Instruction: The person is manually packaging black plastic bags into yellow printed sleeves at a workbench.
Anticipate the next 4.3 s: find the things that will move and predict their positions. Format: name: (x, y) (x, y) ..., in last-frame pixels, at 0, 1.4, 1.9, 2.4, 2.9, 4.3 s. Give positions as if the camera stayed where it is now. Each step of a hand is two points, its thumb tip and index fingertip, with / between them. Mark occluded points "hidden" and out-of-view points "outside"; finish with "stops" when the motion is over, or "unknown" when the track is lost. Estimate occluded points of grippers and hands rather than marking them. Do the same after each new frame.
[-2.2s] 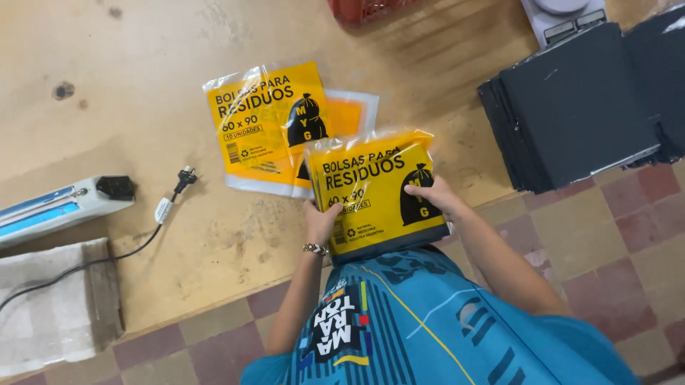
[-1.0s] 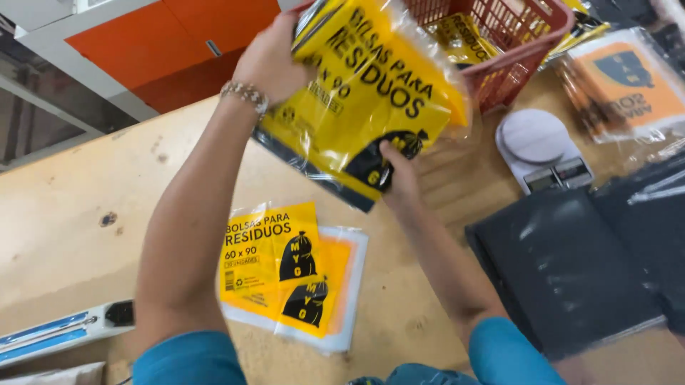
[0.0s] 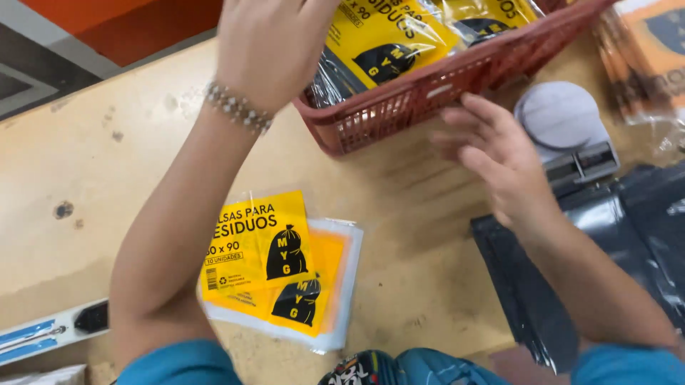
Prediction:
folded black plastic bags: (567, 273) (374, 319) (366, 323) (372, 329) (385, 312) (346, 326)
yellow printed sleeve: (257, 242) (256, 246) (261, 247) (257, 249) (268, 251) (303, 280)
left hand: (313, 2)/outside (305, 303)/(295, 298) (308, 277)/(301, 280) (303, 284)/(294, 286) (312, 285)/(309, 287) (305, 367)/(301, 364)
right hand: (465, 149)/(467, 102) (382, 339)/(385, 321) (377, 334)/(408, 301) (385, 335)/(398, 324) (408, 313)/(414, 311) (370, 306)/(377, 309)

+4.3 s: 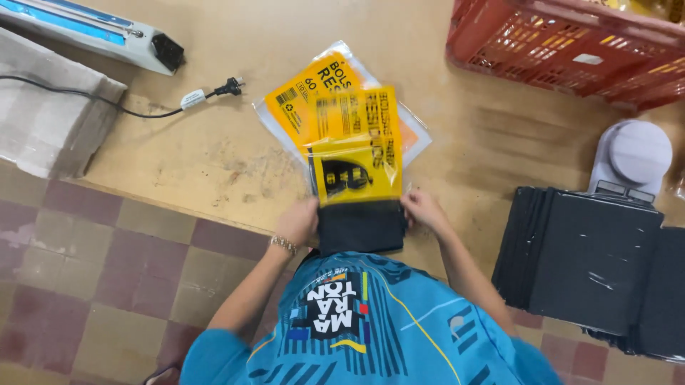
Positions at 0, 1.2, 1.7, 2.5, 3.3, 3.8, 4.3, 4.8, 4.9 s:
folded black plastic bags: (361, 209) hidden (214, 169) (214, 169) hidden hidden hidden hidden hidden
yellow printed sleeve: (355, 148) (194, 136) (216, 156) stops
folded black plastic bags: (594, 262) (594, 262) (595, 253) (438, 219) (430, 226) (445, 222) (443, 210) (429, 201) (426, 201)
yellow printed sleeve: (305, 96) (305, 96) (305, 96) (348, 116) stops
left hand: (315, 214)/(315, 209) (167, 179)/(175, 181) (361, 192)/(359, 183) (376, 180)/(364, 166) (375, 152)/(372, 154) (379, 171)/(373, 162) (378, 156)/(374, 155) stops
right hand: (400, 198)/(402, 205) (542, 249)/(564, 243) (558, 255)/(571, 235) (417, 231)/(422, 217) (448, 234)/(461, 224) (466, 232)/(467, 226) (463, 215)/(465, 208) (456, 205)/(458, 207) (450, 203)/(451, 203)

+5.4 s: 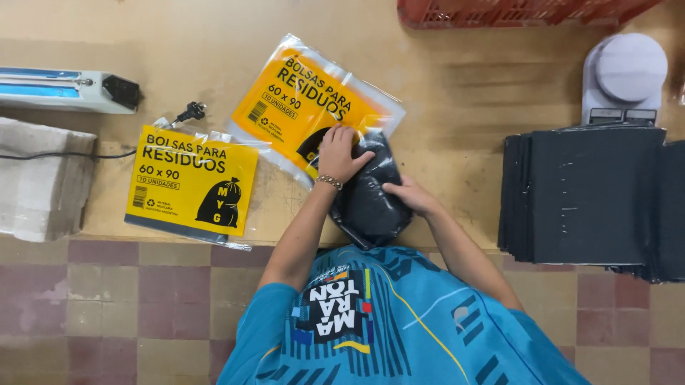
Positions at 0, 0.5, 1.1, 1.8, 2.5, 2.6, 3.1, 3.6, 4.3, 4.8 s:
folded black plastic bags: (370, 195) (359, 187) (362, 186) (359, 232) hidden hidden hidden hidden hidden hidden
yellow printed sleeve: (305, 112) (294, 112) (353, 166) (370, 229) (175, 192) stops
folded black plastic bags: (594, 196) (594, 196) (594, 196) (594, 196) (591, 190) (593, 194) (423, 188) (415, 198) (421, 183) (413, 179)
left hand: (373, 154)/(354, 134) (317, 178)/(296, 167) (334, 236)/(330, 231) (343, 212)/(347, 204) (230, 208)/(217, 209) (238, 201)/(221, 197) (356, 170)/(345, 154) (343, 147)/(340, 152) (354, 145)/(351, 145) (347, 142)/(345, 147)
right hand: (377, 183)/(379, 181) (372, 119)/(376, 119) (418, 209)/(416, 213) (420, 254)/(416, 262) (536, 201)/(552, 198) (544, 197)/(555, 202) (393, 218)/(400, 216) (431, 202)/(445, 196) (460, 186)/(460, 175) (450, 183)/(450, 177)

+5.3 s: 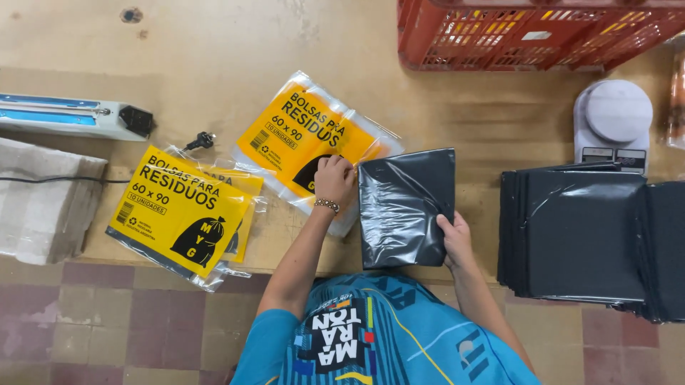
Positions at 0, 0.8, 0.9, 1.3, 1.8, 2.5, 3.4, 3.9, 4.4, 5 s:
folded black plastic bags: (407, 209) (361, 208) (361, 208) (361, 208) (363, 214) (324, 202) (149, 228) hidden hidden hidden
yellow printed sleeve: (308, 141) (298, 137) (300, 138) (301, 144) (335, 182) (322, 180) (159, 208) (174, 212) stops
yellow printed sleeve: hidden hidden hidden hidden hidden hidden (333, 161) (341, 151) (352, 148) (350, 152)
left hand: (352, 170)/(350, 171) (334, 193)/(331, 176) (320, 202)/(305, 187) (306, 215)/(301, 206) (330, 263)/(331, 248) (324, 231)/(324, 214) (162, 249)/(155, 236) (278, 216)/(270, 200) (317, 143)/(327, 129) (328, 114)/(319, 116)
right hand: (439, 213)/(439, 209) (381, 148)/(386, 145) (368, 147)/(372, 148) (366, 142)/(368, 149) (401, 206)/(405, 210) (360, 207)/(357, 219) (373, 200)/(370, 175) (457, 215)/(465, 194) (526, 246)/(547, 229) (549, 239)/(546, 237)

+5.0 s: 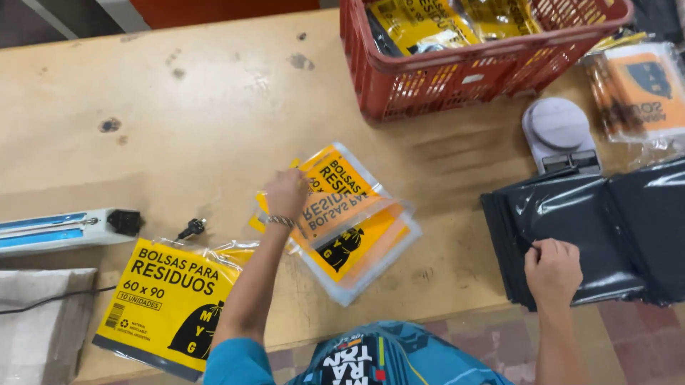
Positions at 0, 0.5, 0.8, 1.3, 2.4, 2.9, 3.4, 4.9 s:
folded black plastic bags: (573, 237) (516, 241) (432, 266) (426, 275) (420, 278) (420, 281) (423, 278) (367, 277)
yellow printed sleeve: (337, 209) (323, 206) (316, 206) (322, 203) (318, 197) (321, 203) (316, 202) (350, 253)
left hand: (309, 179)/(301, 182) (364, 263)/(350, 216) (359, 237)/(349, 190) (367, 250)/(356, 235) (362, 231)/(357, 229) (358, 239)/(357, 244) (357, 240)/(352, 240) (342, 342)/(338, 334)
right hand: (540, 249)/(537, 248) (477, 269)/(475, 270) (414, 301)/(416, 304) (443, 270)/(462, 255) (450, 279)/(448, 270) (449, 280)/(445, 273) (452, 278)/(447, 274) (417, 285)/(420, 291)

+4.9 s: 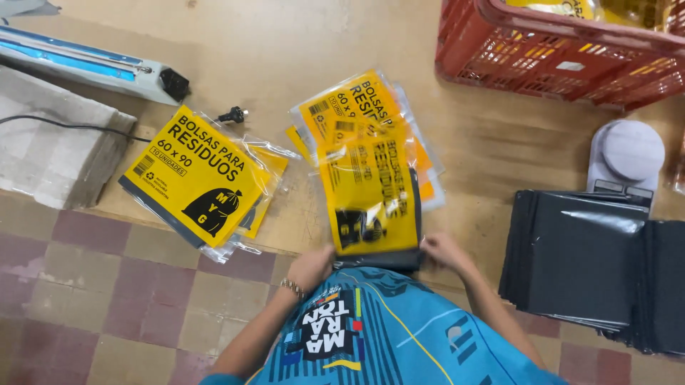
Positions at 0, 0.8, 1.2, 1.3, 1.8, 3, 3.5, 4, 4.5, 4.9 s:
folded black plastic bags: (377, 219) (323, 213) (187, 181) (186, 175) hidden hidden hidden hidden hidden hidden
yellow printed sleeve: (369, 192) (326, 202) (196, 167) (195, 163) (199, 167) stops
folded black plastic bags: (583, 259) (583, 259) (583, 259) (583, 259) (583, 259) (438, 239) (428, 243) (446, 238) (434, 232) (431, 229)
yellow printed sleeve: hidden (378, 162) (378, 162) (378, 162) (385, 163) (363, 139) (360, 140) (363, 135) (369, 135) (362, 133)
left hand: (333, 266)/(332, 258) (271, 212)/(281, 195) (225, 198)/(221, 191) (239, 204)/(232, 198) (370, 171)/(368, 136) (378, 185)/(372, 182) (379, 182)/(376, 180) (380, 181)/(377, 181) (384, 175)/(382, 179) (383, 176)/(379, 175)
right hand: (420, 244)/(421, 251) (387, 229)/(384, 223) (405, 230)/(401, 219) (411, 229)/(409, 217) (522, 250)/(538, 234) (425, 241)/(428, 230) (447, 253)/(460, 249) (478, 243)/(483, 227) (463, 239)/(468, 225) (461, 235)/(463, 222)

